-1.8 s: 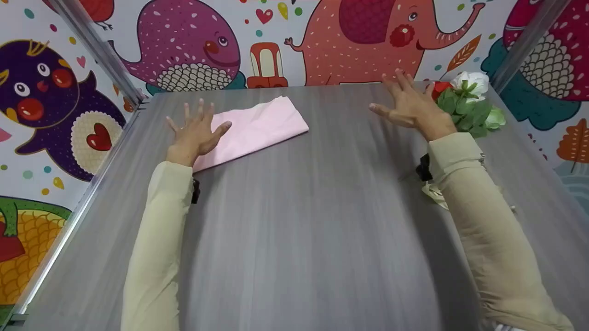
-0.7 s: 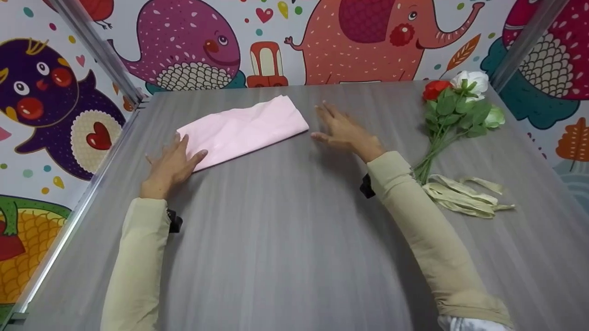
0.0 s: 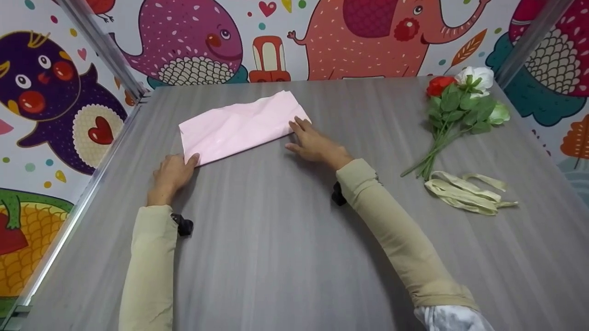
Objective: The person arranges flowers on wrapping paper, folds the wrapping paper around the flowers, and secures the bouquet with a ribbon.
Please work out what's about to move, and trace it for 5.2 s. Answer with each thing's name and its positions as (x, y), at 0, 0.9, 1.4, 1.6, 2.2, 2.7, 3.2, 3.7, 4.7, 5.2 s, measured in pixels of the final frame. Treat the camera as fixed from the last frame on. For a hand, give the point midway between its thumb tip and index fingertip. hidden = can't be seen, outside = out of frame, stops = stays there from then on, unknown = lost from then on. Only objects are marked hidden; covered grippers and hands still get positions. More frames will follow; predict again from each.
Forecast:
pink wrapping paper: (245, 127) (250, 122) (263, 116) (272, 111) (300, 144) (302, 145) (306, 146) (313, 146) (316, 159) (316, 158)
left hand: (190, 160) (194, 153) (229, 153) (241, 153) (257, 174) (261, 179) (301, 199) (303, 179) unknown

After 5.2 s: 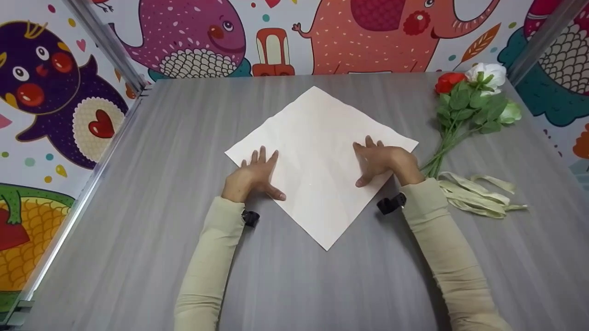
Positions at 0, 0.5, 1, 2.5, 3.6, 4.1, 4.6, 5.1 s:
pale green rose: (478, 128) (478, 128) (478, 128) (478, 128) (472, 97) (415, 96) (363, 96) (326, 107)
right hand: (355, 167) (358, 164) (407, 124) (457, 140) (455, 114) (407, 107) (361, 108) (326, 118)

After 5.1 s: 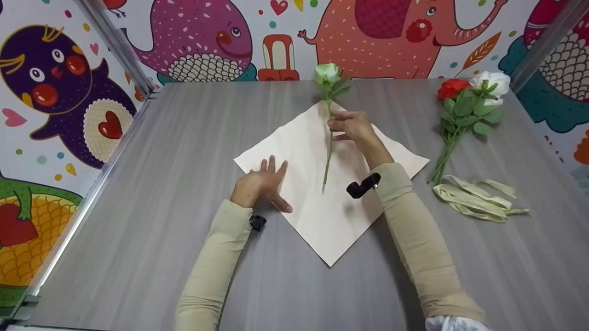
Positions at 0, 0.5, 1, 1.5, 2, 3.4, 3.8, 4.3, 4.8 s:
pale green rose: (329, 110) (315, 113) (305, 119) stops
right hand: (329, 122) (316, 126) (308, 134) (308, 136) (319, 128) (437, 121) (452, 140) (451, 151) (452, 151)

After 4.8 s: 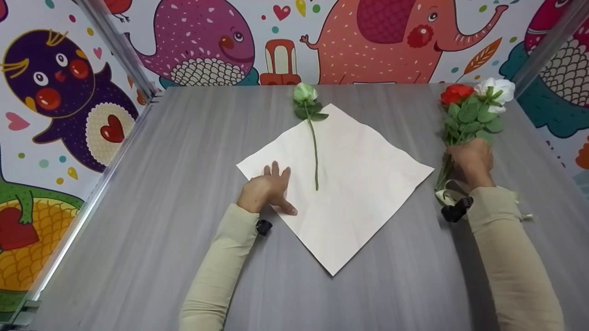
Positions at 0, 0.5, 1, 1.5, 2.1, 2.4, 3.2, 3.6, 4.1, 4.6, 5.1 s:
white rose: (478, 122) (479, 121) (471, 104) (434, 82) (386, 84) (368, 88) (328, 106) (325, 115) (320, 117) stops
right hand: (454, 156) (453, 144) (447, 128) (418, 118) (379, 122) (362, 126) (325, 138) (323, 144) (318, 148) (318, 150) (330, 143)

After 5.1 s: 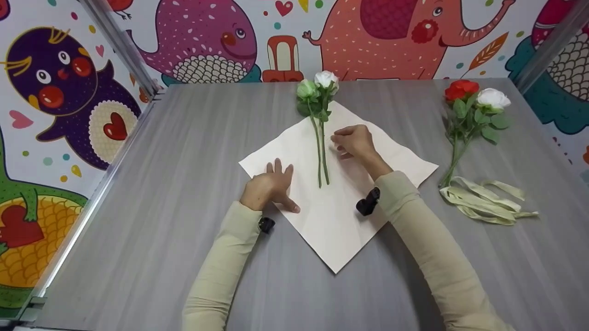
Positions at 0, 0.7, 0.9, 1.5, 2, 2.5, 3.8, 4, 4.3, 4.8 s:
white rose with broad leaves: (475, 128) (475, 128) (475, 128) (475, 128) (475, 128) (475, 128) (486, 119) (488, 115) (474, 105) (440, 94)
right hand: (333, 140) (374, 131) (386, 129) (432, 130) (458, 135) (463, 146) (471, 141) (470, 137) (458, 127) (429, 118)

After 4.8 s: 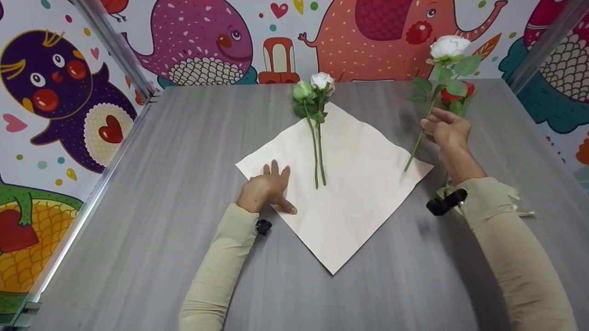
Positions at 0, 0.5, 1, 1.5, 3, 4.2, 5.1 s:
white rose with broad leaves: (434, 95) (406, 95) (375, 100) (357, 103) (330, 117) (328, 122) (330, 123)
right hand: (425, 119) (400, 117) (370, 124) (354, 129) (330, 138) (329, 142) (368, 126)

